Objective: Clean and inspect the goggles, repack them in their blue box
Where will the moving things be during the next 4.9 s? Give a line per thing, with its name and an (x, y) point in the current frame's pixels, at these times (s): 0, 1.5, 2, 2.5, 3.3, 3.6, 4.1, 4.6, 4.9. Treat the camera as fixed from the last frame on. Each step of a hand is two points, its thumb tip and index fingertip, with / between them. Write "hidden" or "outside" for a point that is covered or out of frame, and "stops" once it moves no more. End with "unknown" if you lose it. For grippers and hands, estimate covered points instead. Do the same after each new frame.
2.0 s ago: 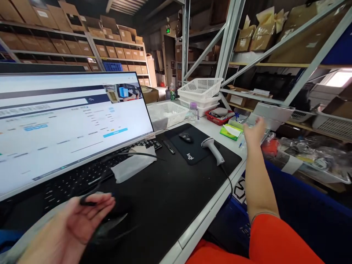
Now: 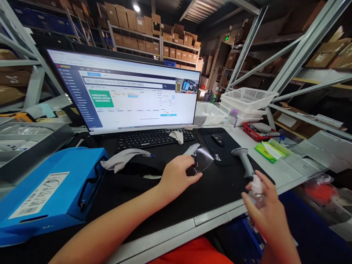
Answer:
clear goggles with black arms: (201, 159) (189, 145) (192, 142) (170, 129) (172, 129) (176, 130) (177, 132) (176, 132) (173, 130)
small clear spray bottle: (256, 197) hidden hidden (259, 155) stops
white tissue: (274, 150) hidden hidden (184, 133) (174, 134) (180, 131) (178, 132) (174, 133) (171, 134)
left hand: (202, 174)/(197, 171) (193, 159)/(184, 156) (191, 158)/(187, 158) (178, 141)/(171, 140) (174, 140)/(169, 141) (176, 142)/(171, 142) (175, 142)/(171, 142) (175, 141)/(174, 142) (170, 139)/(167, 141)
right hand: (244, 192)/(249, 172) (255, 135)/(258, 136) unknown

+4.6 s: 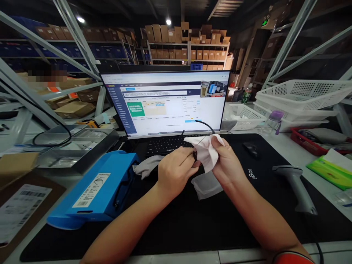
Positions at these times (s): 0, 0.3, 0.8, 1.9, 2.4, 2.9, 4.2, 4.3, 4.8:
clear goggles with black arms: (200, 147) (196, 145) (195, 147) (189, 143) (188, 140) (196, 140) (187, 137) (187, 136) (186, 133)
white tissue: (197, 149) (194, 149) (234, 129) (204, 143) (189, 147) (196, 144) (202, 143) (202, 142) (194, 144)
left hand: (198, 158)/(197, 158) (193, 155)/(189, 156) (188, 153)/(188, 152) (184, 148)/(182, 149) (193, 153)/(184, 154) (196, 156)/(187, 156) (187, 153)/(181, 148) (187, 153)/(181, 146) (186, 150)/(180, 146)

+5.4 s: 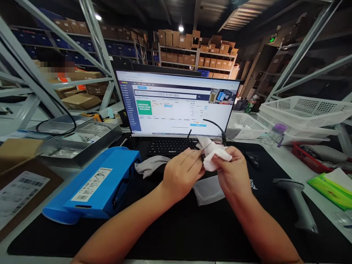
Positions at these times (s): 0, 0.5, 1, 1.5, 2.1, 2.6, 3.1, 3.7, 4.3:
clear goggles with black arms: (208, 147) (207, 144) (199, 141) (201, 151) (200, 161) (201, 165) (203, 166) (201, 158) (198, 147)
white tissue: (214, 153) (208, 153) (203, 154) (206, 161) (211, 164) (215, 173) (213, 176) (238, 139) (197, 163)
left hand: (206, 164)/(205, 160) (204, 164)/(200, 160) (202, 163)/(195, 158) (192, 165)/(214, 149) (190, 161)/(196, 150) (192, 161)/(195, 154) (193, 163)/(198, 156) (185, 151)/(189, 145) (190, 156)/(189, 146)
right hand: (210, 153)/(223, 157) (203, 157)/(216, 163) (196, 158)/(211, 167) (196, 168)/(211, 167) (202, 173)/(219, 170) (209, 186)/(228, 173) (208, 187)/(225, 174) (240, 133)/(247, 141) (186, 163)/(206, 172)

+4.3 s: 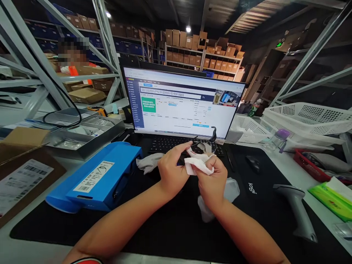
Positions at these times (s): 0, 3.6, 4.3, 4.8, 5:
clear goggles with black arms: (201, 147) (203, 159) (209, 169) (202, 165) (204, 162)
white tissue: (199, 163) hidden hidden (212, 162) (225, 143)
left hand: (193, 155)/(192, 145) (201, 158)/(206, 146) (202, 162)/(212, 158) (191, 159)/(198, 149) (187, 155)/(195, 146)

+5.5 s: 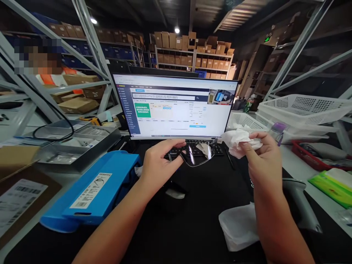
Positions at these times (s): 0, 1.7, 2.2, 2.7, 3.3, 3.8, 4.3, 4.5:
clear goggles with black arms: (196, 154) (205, 162) (204, 162) (203, 159) (187, 146) (195, 156) (197, 159) (192, 156)
white tissue: (239, 142) (214, 158) (216, 155) (213, 156) (200, 175) (205, 150) (205, 149) (197, 155)
left hand: (182, 150)/(185, 142) (192, 162)/(197, 151) (193, 159)/(197, 150) (191, 158)/(194, 148) (175, 147)/(179, 138) (185, 156)/(192, 146) (187, 158)/(195, 149) (186, 158)/(194, 149)
right hand: (241, 139)/(248, 137) (213, 157)/(212, 153) (216, 153)/(213, 149) (213, 156)/(211, 151) (199, 171)/(200, 167) (205, 161)/(195, 158) (201, 157)/(195, 156) (196, 162)/(190, 163)

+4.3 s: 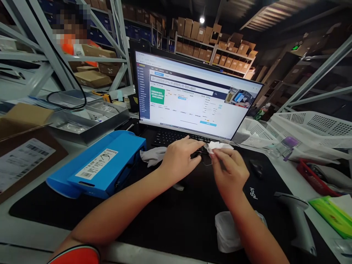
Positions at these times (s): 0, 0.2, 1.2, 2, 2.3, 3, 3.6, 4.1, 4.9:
clear goggles with black arms: (207, 155) (202, 151) (197, 167) (205, 154) (214, 149) (218, 161) (219, 147) (225, 160) (226, 161)
white tissue: (219, 147) (209, 152) (206, 167) (210, 161) (218, 164) (234, 159) (216, 162) (236, 159) (241, 155)
left hand: (196, 153)/(206, 145) (195, 152)/(205, 145) (190, 158)/(204, 156) (203, 174)/(202, 150) (198, 163)/(212, 153) (200, 165)/(218, 162) (210, 159)/(210, 160) (218, 167)/(219, 168) (217, 166)/(219, 168)
right hand: (212, 155)/(206, 152) (207, 159)/(200, 158) (200, 173)/(208, 163) (203, 160)/(219, 166) (211, 161)/(229, 167) (237, 148)/(245, 159) (208, 161)/(223, 178) (244, 153)/(246, 165) (244, 149)/(246, 158)

